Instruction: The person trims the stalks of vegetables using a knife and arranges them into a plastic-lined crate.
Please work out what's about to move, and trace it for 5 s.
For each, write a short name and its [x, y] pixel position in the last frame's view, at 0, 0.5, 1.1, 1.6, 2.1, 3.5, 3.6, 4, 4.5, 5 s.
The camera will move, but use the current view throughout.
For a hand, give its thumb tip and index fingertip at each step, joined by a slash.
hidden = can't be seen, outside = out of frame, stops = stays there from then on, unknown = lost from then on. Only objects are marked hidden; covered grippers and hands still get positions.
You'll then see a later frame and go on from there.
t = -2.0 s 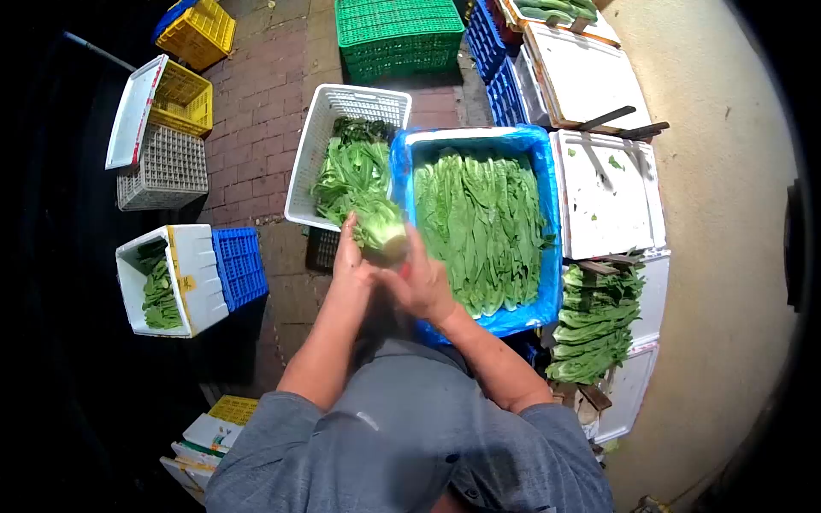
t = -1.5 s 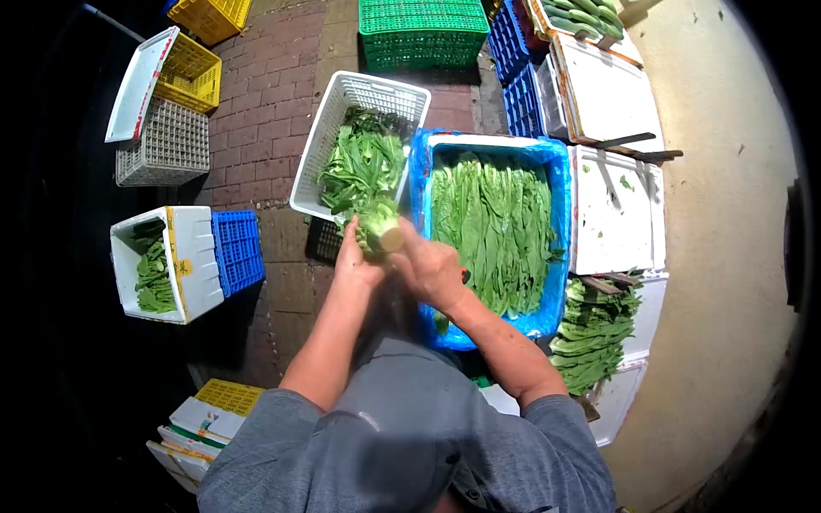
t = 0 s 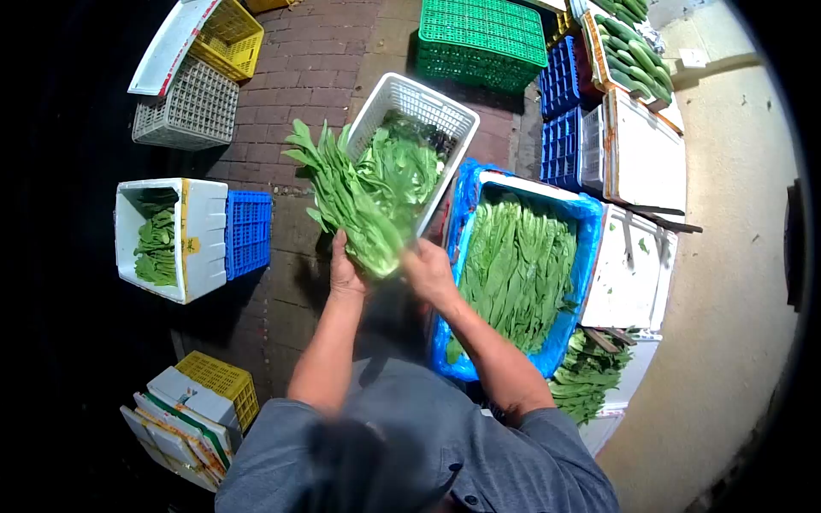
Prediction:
long-leaf lettuce head: [351, 205] [370, 214] [352, 223] [364, 212] [355, 205] [596, 328] [601, 365] [575, 388] stops
red-handled knife: hidden [399, 291] [409, 301] [418, 308] hidden [544, 394] [532, 403] [491, 429] [495, 427] [517, 423]
left hand: [339, 229]/[362, 213] [338, 228]/[360, 212] [352, 222]/[361, 225] [350, 226]/[394, 212] [368, 234]/[388, 227] [583, 403]/[580, 392] [596, 420]/[594, 406] [578, 418]/[574, 403] [565, 411]/[567, 397] [565, 418]/[567, 404]
right hand: [402, 249]/[403, 256] [414, 246]/[412, 250] [388, 256]/[399, 237] [421, 253]/[409, 259] [422, 277]/[425, 267] [543, 391]/[537, 386] [540, 402]/[533, 398] [511, 419]/[505, 414] [512, 420]/[504, 416] [533, 423]/[529, 423]

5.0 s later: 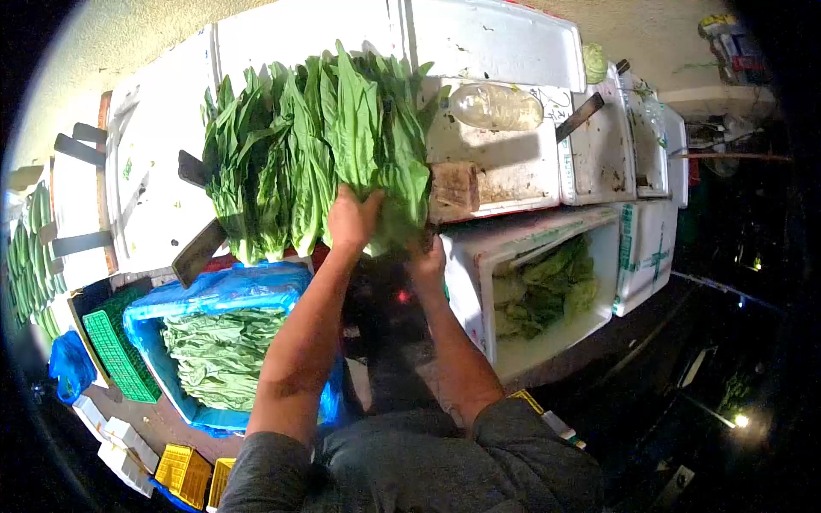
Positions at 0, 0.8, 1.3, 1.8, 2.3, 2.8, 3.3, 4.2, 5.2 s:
long-leaf lettuce head: [359, 144] [355, 159] [360, 167] [360, 167] hidden hidden hidden hidden hidden
red-handled knife: [408, 282] [412, 322] [312, 371] [249, 389] hidden hidden hidden hidden hidden
left hand: [381, 193]/[352, 198] [365, 261]/[335, 237] [289, 406]/[286, 400] [190, 400]/[191, 401] [178, 392]/[192, 396] [183, 394]/[194, 394] [180, 385]/[195, 390] [176, 389]/[189, 391] [176, 394]/[182, 387]
right hand: [413, 238]/[419, 234] [402, 280]/[402, 278] [290, 370]/[293, 360] [239, 396]/[240, 382] [166, 358]/[160, 346] [170, 355]/[162, 339] [172, 354]/[167, 334] [170, 354]/[165, 336] [165, 363]/[163, 347]

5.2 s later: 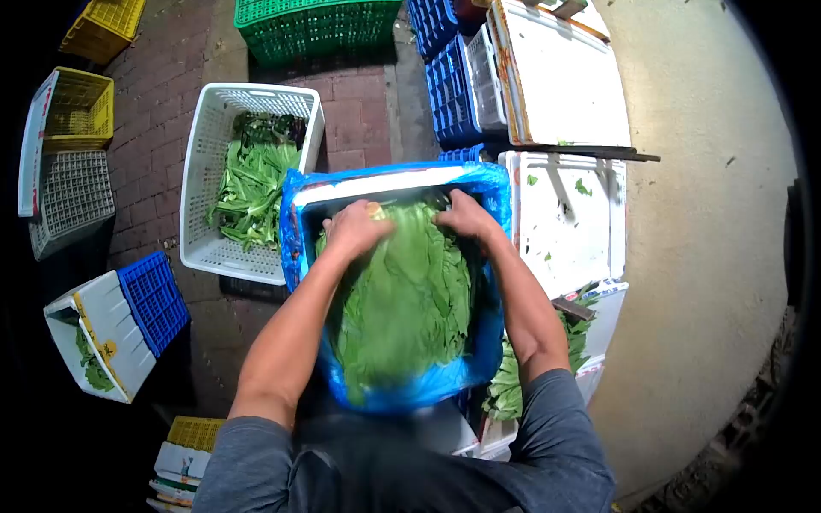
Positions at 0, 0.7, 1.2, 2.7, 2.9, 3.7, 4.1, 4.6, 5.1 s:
red-handled knife: hidden [445, 206] [445, 205] hidden [418, 238] [430, 356] [434, 402] [429, 414] [443, 403]
long-leaf lettuce head: hidden [339, 271] [341, 274] [342, 299] [341, 311] [344, 289] [347, 299] [344, 282] [352, 289]
long-leaf lettuce head: [372, 276] [376, 287] [374, 286] [370, 315] [368, 328] [376, 265] [383, 282] [380, 268] [380, 268]
long-leaf lettuce head: hidden [405, 260] [405, 260] [395, 270] [404, 284] [421, 258] [427, 264] stops
left hand: [391, 226]/[372, 212] [394, 245]/[368, 214] [380, 246]/[360, 220] [357, 295]/[335, 261] [360, 314]/[334, 277] [394, 220]/[363, 180] [398, 243]/[376, 208] [334, 204]/[307, 186] [360, 227]/[334, 198]
right hand: [436, 217]/[441, 204] [443, 228]/[444, 196] [443, 225]/[445, 195] [397, 226]/[408, 220] [408, 253]/[420, 240] [440, 207]/[457, 198] [435, 360]/[419, 363] [435, 396]/[414, 397] [453, 383]/[434, 378]

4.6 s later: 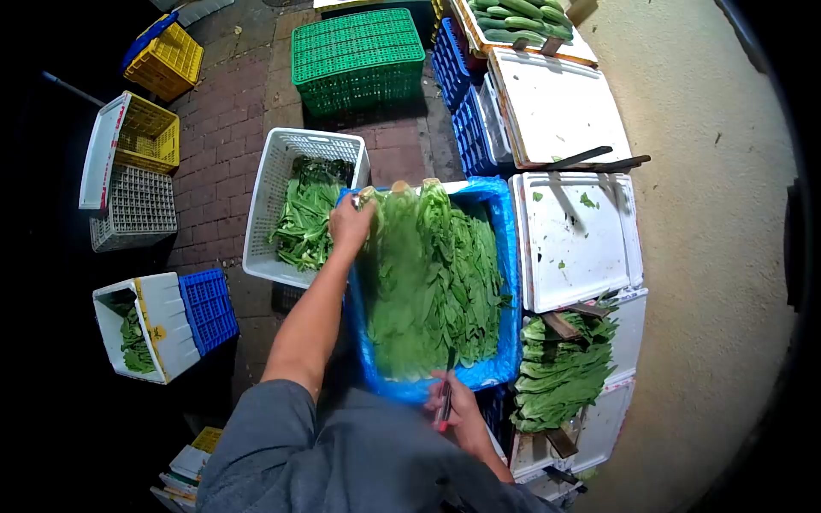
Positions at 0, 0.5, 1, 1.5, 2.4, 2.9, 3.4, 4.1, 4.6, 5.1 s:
red-handled knife: [446, 391] [457, 374] [429, 260] [280, 271] [289, 280] [289, 254] [299, 250] [310, 246] [358, 316] [452, 369]
long-leaf lettuce head: [378, 263] [384, 268] [384, 281] [300, 300] [228, 300] [226, 304] [240, 303] [251, 290] [301, 270] [392, 274]
loose lettuce leaf: hidden hidden hidden hidden [231, 258] [239, 236] hidden hidden hidden hidden
left hand: [372, 204]/[354, 193] [390, 220]/[373, 202] [396, 224]/[381, 192] [300, 273]/[267, 241] [219, 283]/[210, 254] [202, 285]/[202, 258] [238, 267]/[231, 251] [252, 269]/[237, 252] [314, 327]/[310, 304] [360, 297]/[361, 283]
right hand: [451, 372]/[434, 374] [465, 353]/[450, 351] [429, 279]/[444, 228] [294, 280]/[293, 236] [230, 239]/[222, 226] [243, 206]/[241, 190] [241, 259]/[233, 236] [276, 222]/[289, 227] [320, 266]/[314, 267] [397, 324]/[401, 285]

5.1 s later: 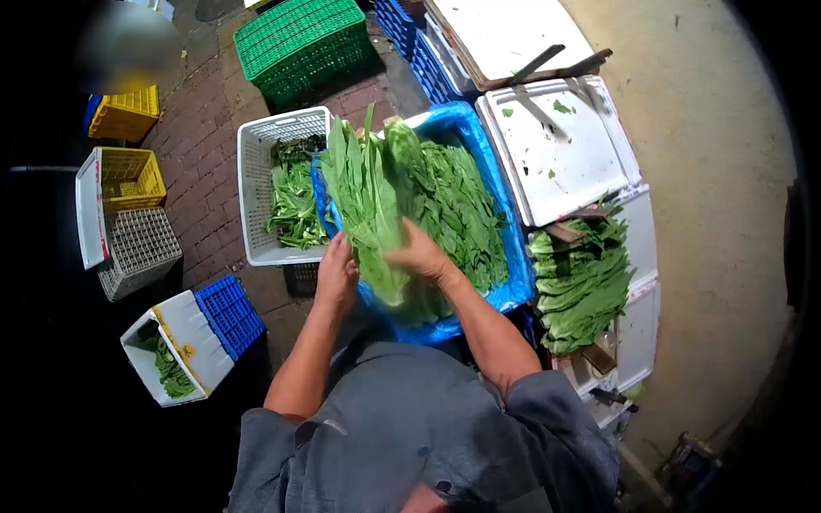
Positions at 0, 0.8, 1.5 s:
red-handled knife: [452, 292] [585, 326] [542, 271]
long-leaf lettuce head: [369, 212] [632, 295] [586, 235]
left hand: [345, 243]/[346, 231] [574, 314]/[578, 277] [427, 286]/[417, 273]
right hand: [381, 255]/[380, 220] [594, 314]/[596, 306] [558, 243]/[561, 246]

